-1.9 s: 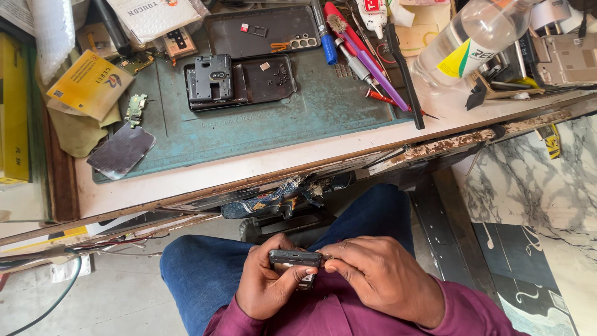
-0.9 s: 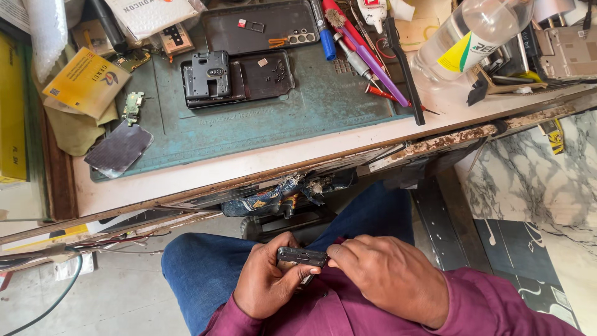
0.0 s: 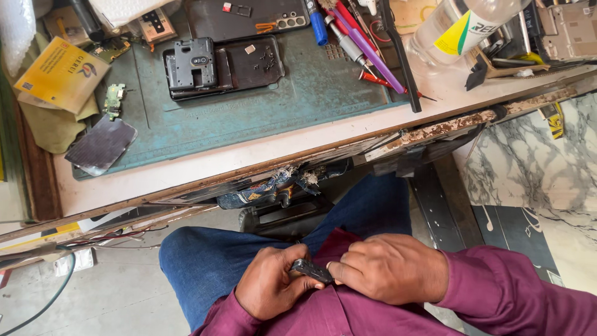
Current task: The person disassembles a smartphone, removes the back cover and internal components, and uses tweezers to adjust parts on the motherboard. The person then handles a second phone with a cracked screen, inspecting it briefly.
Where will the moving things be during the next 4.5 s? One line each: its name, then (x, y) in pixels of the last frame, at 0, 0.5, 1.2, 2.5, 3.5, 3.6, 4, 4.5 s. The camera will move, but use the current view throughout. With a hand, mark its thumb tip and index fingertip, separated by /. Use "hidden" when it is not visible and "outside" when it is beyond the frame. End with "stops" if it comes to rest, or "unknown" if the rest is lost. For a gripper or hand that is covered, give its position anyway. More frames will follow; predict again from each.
opened smartphone with white battery: (311, 271) (313, 272) (309, 276) (317, 274) (289, 258) (287, 258) (287, 259) (285, 264)
metal tweezers: hidden hidden (335, 274) hidden (330, 250) (327, 250) (322, 249) hidden
narrow black speaker module: (312, 270) (314, 271) (310, 275) (318, 273) (291, 251) (289, 251) (288, 253) (287, 259)
left hand: (323, 283)/(300, 277) (323, 282)/(305, 273) (321, 287)/(304, 278) (326, 283)/(308, 275) (304, 262)/(292, 257) (302, 264)/(290, 259) (302, 265)/(287, 261) (298, 271)/(288, 265)
right hand: (344, 280)/(339, 266) (339, 279)/(329, 263) (345, 285)/(336, 272) (352, 283)/(342, 267) (331, 258)/(331, 250) (325, 256)/(327, 250) (319, 255)/(321, 256) (315, 265)/(317, 266)

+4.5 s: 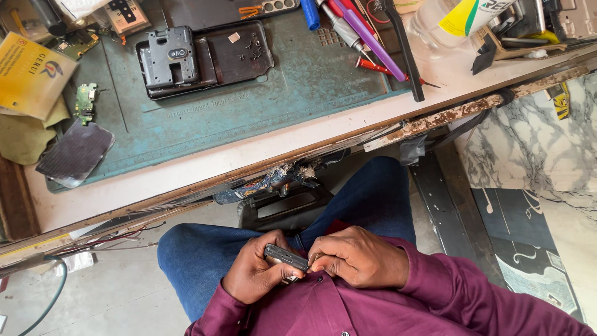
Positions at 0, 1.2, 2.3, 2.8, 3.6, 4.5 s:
opened smartphone with white battery: (285, 261) (282, 248) (285, 251) (288, 254) (295, 260) (307, 255)
metal tweezers: hidden (313, 234) (326, 241) hidden hidden hidden
narrow black speaker module: (286, 257) (271, 220) (281, 231) (285, 234) (295, 243) (309, 238)
left hand: (298, 268)/(288, 263) (281, 233)/(282, 224) (298, 241)/(283, 240) (305, 246)/(286, 244) (316, 254)/(289, 251) (327, 253)/(305, 248)
right hand: (315, 263)/(317, 264) (298, 236)/(298, 234) (308, 241)/(306, 238) (317, 248)/(321, 234) (327, 258)/(331, 238) (343, 253)/(350, 250)

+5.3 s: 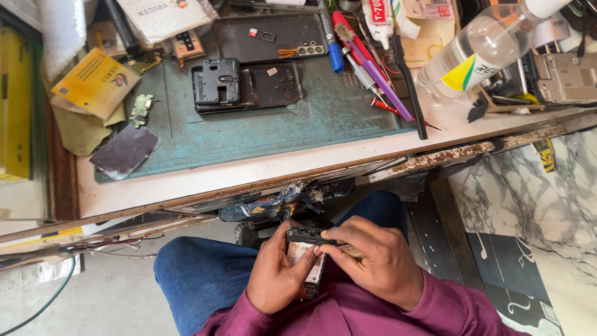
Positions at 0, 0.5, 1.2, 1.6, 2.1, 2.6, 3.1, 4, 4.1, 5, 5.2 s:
opened smartphone with white battery: (306, 262) (301, 261) (296, 261) (292, 260) (283, 262) (290, 258) (298, 265) (298, 267) (297, 266) (307, 258) (316, 241)
metal tweezers: (350, 251) (366, 258) (377, 244) (373, 221) (266, 79) (322, 216) (318, 232) (318, 246) (318, 250) (342, 215) (364, 217)
narrow black speaker module: (315, 238) (320, 254) (332, 239) (325, 214) (226, 80) (223, 84) stops
left hand: (319, 249)/(311, 238) (310, 244)/(302, 221) (282, 234)/(296, 220) (278, 230)/(292, 228) (261, 238)/(278, 228) (273, 232)/(293, 223) (289, 241)/(299, 231) (283, 236)/(301, 236) (282, 235)/(296, 235) (294, 229)/(300, 243) (278, 231)/(300, 238)
right hand: (325, 251)/(328, 233) (339, 261)/(343, 250) (346, 245)/(352, 237) (340, 219)/(349, 211) (247, 84)/(252, 68) (294, 224)/(300, 214) (296, 239)/(301, 228) (298, 247)/(297, 234) (299, 250)/(298, 240) (315, 226)/(317, 223) (337, 209)/(334, 206)

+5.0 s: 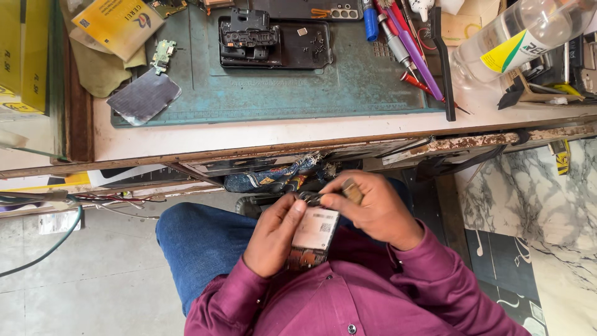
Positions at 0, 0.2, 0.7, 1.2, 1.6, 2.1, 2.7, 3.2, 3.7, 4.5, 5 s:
opened smartphone with white battery: (313, 231) (323, 217) (317, 205) (315, 209) (306, 205) (305, 209) (300, 218) (296, 223) (304, 226) (314, 231) (318, 244)
metal tweezers: (354, 193) (376, 197) (391, 222) (383, 230) (371, 229) (359, 240) (335, 259) (346, 240) (356, 223) (369, 223) (369, 226)
left hand: (303, 202)/(307, 217) (286, 203)/(307, 213) (276, 211)/(281, 183) (268, 203)/(276, 178) (261, 191)/(260, 169) (288, 204)/(262, 164) (325, 217)/(271, 161) (327, 230)/(271, 166) (333, 240)/(267, 167) (328, 255)/(309, 189) (332, 275)/(319, 202)
right hand: (326, 201)/(327, 199) (349, 186)/(345, 183) (371, 203)/(367, 202) (365, 222)/(358, 222) (346, 237)/(343, 227) (331, 250)/(336, 239) (314, 276)/(322, 257) (337, 235)/(334, 236) (335, 219)/(327, 208) (358, 229)/(343, 205) (366, 261)/(338, 197)

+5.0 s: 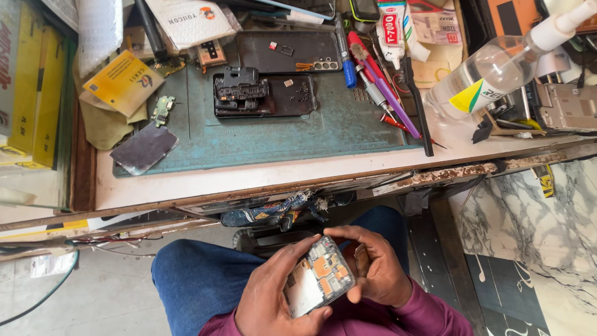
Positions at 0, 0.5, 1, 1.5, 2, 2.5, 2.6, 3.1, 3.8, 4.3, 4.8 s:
opened smartphone with white battery: (312, 280) (317, 280) (315, 280) (310, 283) (313, 279) (311, 276) (308, 273) (304, 265) stops
left hand: (327, 312)/(312, 237) (333, 310)/(313, 236) (329, 311)/(311, 242) (317, 310)/(308, 246) (326, 308)/(309, 243) (327, 302)/(307, 242) (325, 298)/(301, 240) (325, 287)/(294, 234) (312, 273)/(297, 225) (311, 270)/(302, 245) (310, 271)/(303, 247)
right hand: (359, 296)/(331, 231) (366, 300)/(329, 231) (362, 295)/(330, 229) (335, 277)/(330, 236) (352, 290)/(335, 238) (352, 283)/(337, 241) (349, 280)/(333, 238) (338, 266)/(328, 230) (340, 257)/(331, 229) (336, 259)/(331, 233) (338, 257)/(334, 241)

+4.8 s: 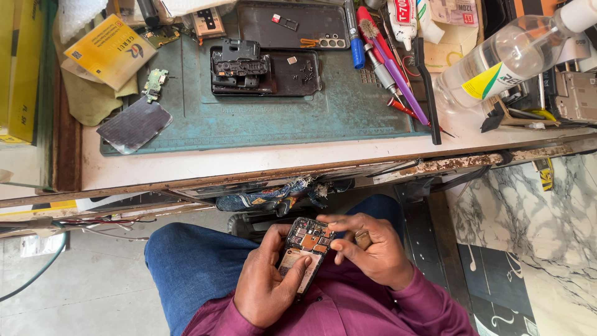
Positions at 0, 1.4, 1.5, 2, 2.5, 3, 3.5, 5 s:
metal tweezers: (363, 240) (350, 223) (351, 222) (363, 223) (351, 234) (346, 237) (343, 244) (327, 225)
left hand: (308, 258)/(301, 234) (316, 260)/(313, 235) (317, 259)/(315, 237) (310, 255)/(311, 239) (279, 233)/(304, 233) (279, 231)/(300, 233) (307, 248)/(300, 231) (310, 251)/(306, 236)
right hand: (336, 245)/(333, 228) (325, 225)/(325, 223) (327, 225)/(326, 225) (339, 221)/(329, 216) (329, 234)/(319, 229) (324, 236)/(314, 230) (338, 224)/(328, 227) (319, 231)/(319, 222)

